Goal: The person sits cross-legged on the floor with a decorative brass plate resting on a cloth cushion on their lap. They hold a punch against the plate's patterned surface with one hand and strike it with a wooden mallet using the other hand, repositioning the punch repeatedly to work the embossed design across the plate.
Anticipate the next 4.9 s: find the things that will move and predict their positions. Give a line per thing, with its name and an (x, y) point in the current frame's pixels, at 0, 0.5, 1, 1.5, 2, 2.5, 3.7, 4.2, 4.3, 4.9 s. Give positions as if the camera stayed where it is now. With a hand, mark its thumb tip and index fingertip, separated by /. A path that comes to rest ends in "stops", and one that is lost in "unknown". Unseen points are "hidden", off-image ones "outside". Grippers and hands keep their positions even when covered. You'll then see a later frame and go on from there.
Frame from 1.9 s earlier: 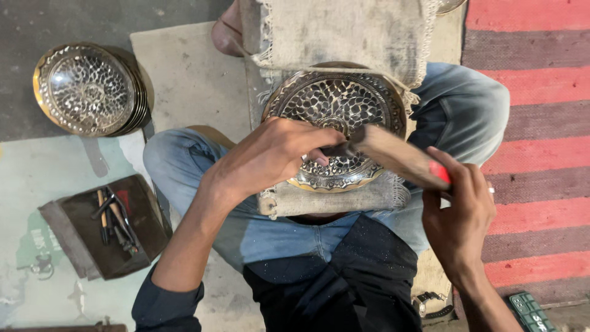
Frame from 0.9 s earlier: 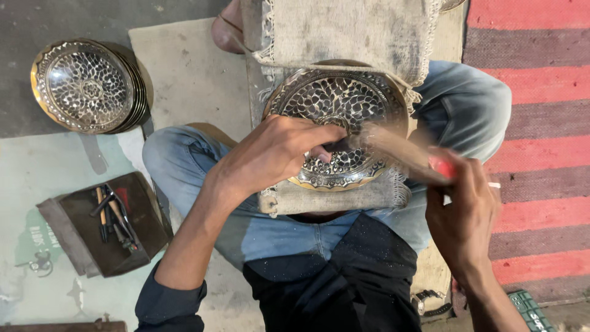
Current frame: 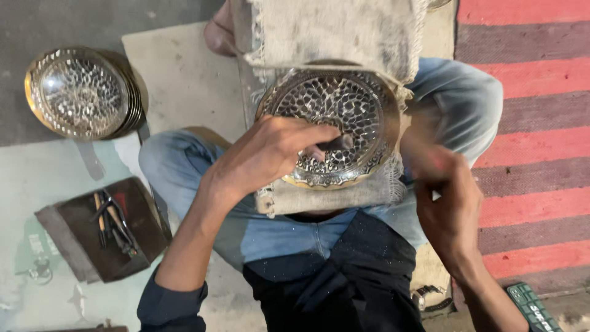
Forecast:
wooden mallet with red tape: (424, 149) (451, 148) (488, 148) (443, 210) (392, 205) (384, 209) (419, 210) (380, 200) (413, 209) (418, 214)
dark metal punch: (335, 143) (334, 143) (337, 132) (342, 161) (345, 170) (341, 172) (339, 166) stops
left hand: (293, 144)/(330, 137) (293, 139)/(332, 135) (309, 129)/(352, 123) (303, 148)/(353, 153) (311, 152)/(360, 160) (306, 150)/(352, 161) stops
right hand: (418, 175)/(438, 157) (421, 175)/(436, 154) (410, 191)/(434, 164) (406, 245)/(411, 208) (363, 239)/(384, 206) (358, 226)/(384, 201) (371, 225)/(397, 197) (357, 219)/(388, 186) (367, 222)/(398, 188) (363, 220)/(391, 184)

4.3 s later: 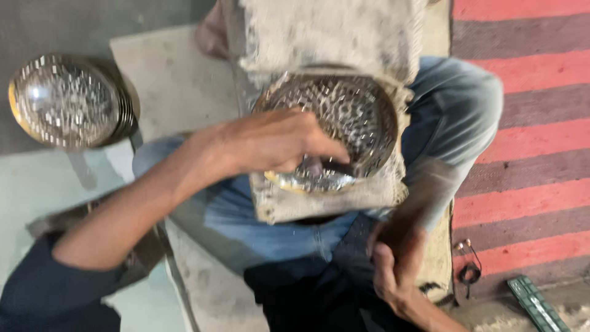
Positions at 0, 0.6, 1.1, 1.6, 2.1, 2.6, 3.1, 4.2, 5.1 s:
wooden mallet with red tape: (415, 208) (421, 214) (379, 207) (442, 225) (484, 151) (495, 62) (361, 76) (327, 72) (338, 98)
dark metal punch: (336, 167) (336, 168) (334, 169) (332, 169) (244, 110) (259, 148) (257, 148) (262, 145) (264, 147)
left hand: (300, 150)/(347, 159) (302, 150)/(350, 158) (292, 149)/(338, 160) (299, 151)/(349, 158) (280, 122)/(270, 99) (273, 147)/(266, 141) (264, 160)/(261, 140) (268, 153)/(263, 135) (270, 157)/(269, 145)
right hand: (369, 224)/(399, 187) (364, 222)/(391, 184) (353, 222)/(377, 189) (368, 227)/(393, 190) (440, 199)/(449, 169) (456, 123)/(492, 73) (432, 57)/(403, 12) (409, 67)/(378, 30) (416, 78)/(386, 44)

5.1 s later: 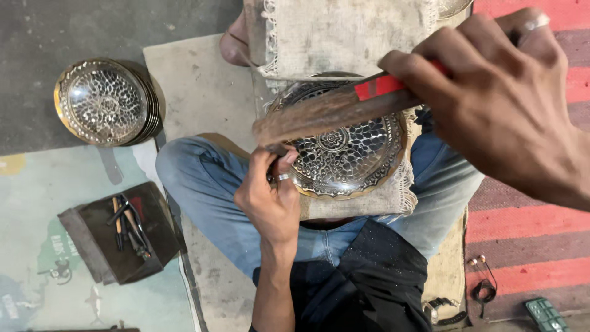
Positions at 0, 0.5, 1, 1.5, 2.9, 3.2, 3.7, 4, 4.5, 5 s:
wooden mallet with red tape: (350, 105) (351, 66) (353, 66) (386, 68) (384, 106) (374, 124) (397, 92) (489, 63) (407, 101) (413, 108)
dark metal punch: (277, 150) (277, 147) (276, 149) (287, 144) (301, 140) (302, 143) (296, 140) (298, 138) (310, 137) (311, 136)
left hand: (283, 160)/(282, 149) (284, 159)/(283, 148) (277, 165)/(278, 141) (289, 153)/(289, 136) (287, 161)/(299, 132) (289, 159)/(299, 136) (289, 149)/(297, 127) (289, 151)/(299, 127) (284, 154)/(305, 126) (286, 154)/(308, 125)
right hand: (429, 88)/(400, 54) (428, 89)/(404, 62) (439, 57)/(426, 35) (426, 97)/(442, 44) (444, 135)/(442, 91) (443, 134)/(442, 92) (443, 128)/(451, 90) (442, 117)/(480, 78) (443, 135)/(455, 87) (430, 143)/(448, 98)

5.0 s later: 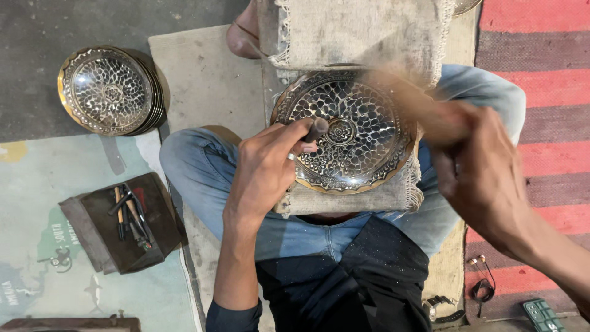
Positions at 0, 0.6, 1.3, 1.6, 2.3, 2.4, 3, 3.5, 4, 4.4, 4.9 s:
wooden mallet with red tape: (419, 106) (414, 113) (398, 125) (390, 128) (431, 113) (526, 78) (430, 153) (409, 173) (392, 171) (393, 169) (414, 169)
dark metal punch: (315, 131) (315, 131) (314, 133) (314, 133) (316, 131) (319, 131) (336, 143) stops
left hand: (290, 149)/(313, 120) (291, 149)/(313, 119) (291, 146)/(315, 121) (293, 145)/(312, 124) (295, 144)/(315, 121) (297, 142)/(317, 121) (296, 138)/(335, 134) (300, 135)/(336, 135) (298, 135)/(336, 130) (299, 136)/(333, 134) (291, 143)/(330, 135)
right hand: (435, 142)/(456, 96) (435, 148)/(453, 109) (442, 155)/(453, 112) (435, 153)/(453, 118) (456, 154)/(484, 116) (450, 152)/(493, 124) (416, 198)/(454, 163) (408, 210)/(434, 174) (415, 215)/(436, 181) (421, 207)/(437, 189) (413, 213)/(438, 183)

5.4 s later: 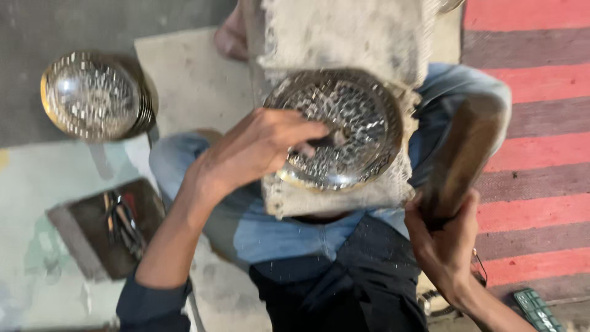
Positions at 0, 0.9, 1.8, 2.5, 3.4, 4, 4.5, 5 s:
wooden mallet with red tape: (461, 159) (406, 165) (426, 152) (387, 156) (386, 158) (516, 158) (476, 138) (447, 144)
left hand: (283, 136)/(323, 135) (295, 138)/(320, 129) (287, 133)/(323, 126) (286, 136)/(319, 124) (291, 129)/(322, 129) (286, 127)/(329, 126) (292, 128)/(326, 121) (307, 130)/(328, 124)
right hand: (406, 207)/(429, 178) (422, 201)/(441, 178) (426, 188)/(461, 161) (419, 193)/(436, 167) (424, 184)/(435, 173) (437, 182)/(459, 164) (432, 185)/(463, 173) (434, 177)/(468, 160)

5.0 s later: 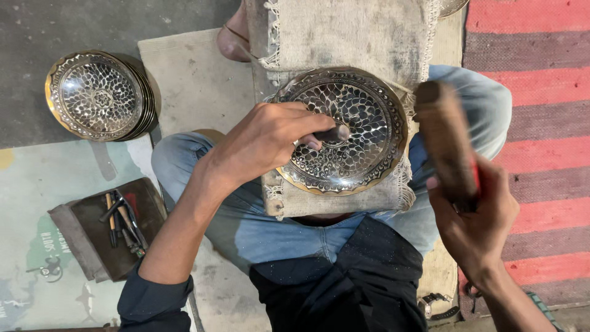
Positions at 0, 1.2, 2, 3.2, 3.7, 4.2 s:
wooden mallet with red tape: (448, 146) (436, 93) (377, 75) (443, 71) (460, 83) (474, 88)
dark metal punch: (332, 134) outside (246, 70) outside outside (349, 2)
embossed brass plate: (338, 131) (338, 131) (324, 134) (333, 132) (338, 135) (338, 137)
beige cord: (341, 65) (341, 65) (325, 70) (332, 92) (334, 98) (334, 98)
left hand: (308, 132)/(330, 125) (266, 14)/outside (248, 88)/(238, 63) outside outside (338, 2)/outside
right hand: (435, 179)/(469, 162) (397, 154)/(422, 134) (390, 102)/(417, 84) (385, 136)/(401, 112) (390, 134)/(409, 120) (393, 131)/(418, 118)

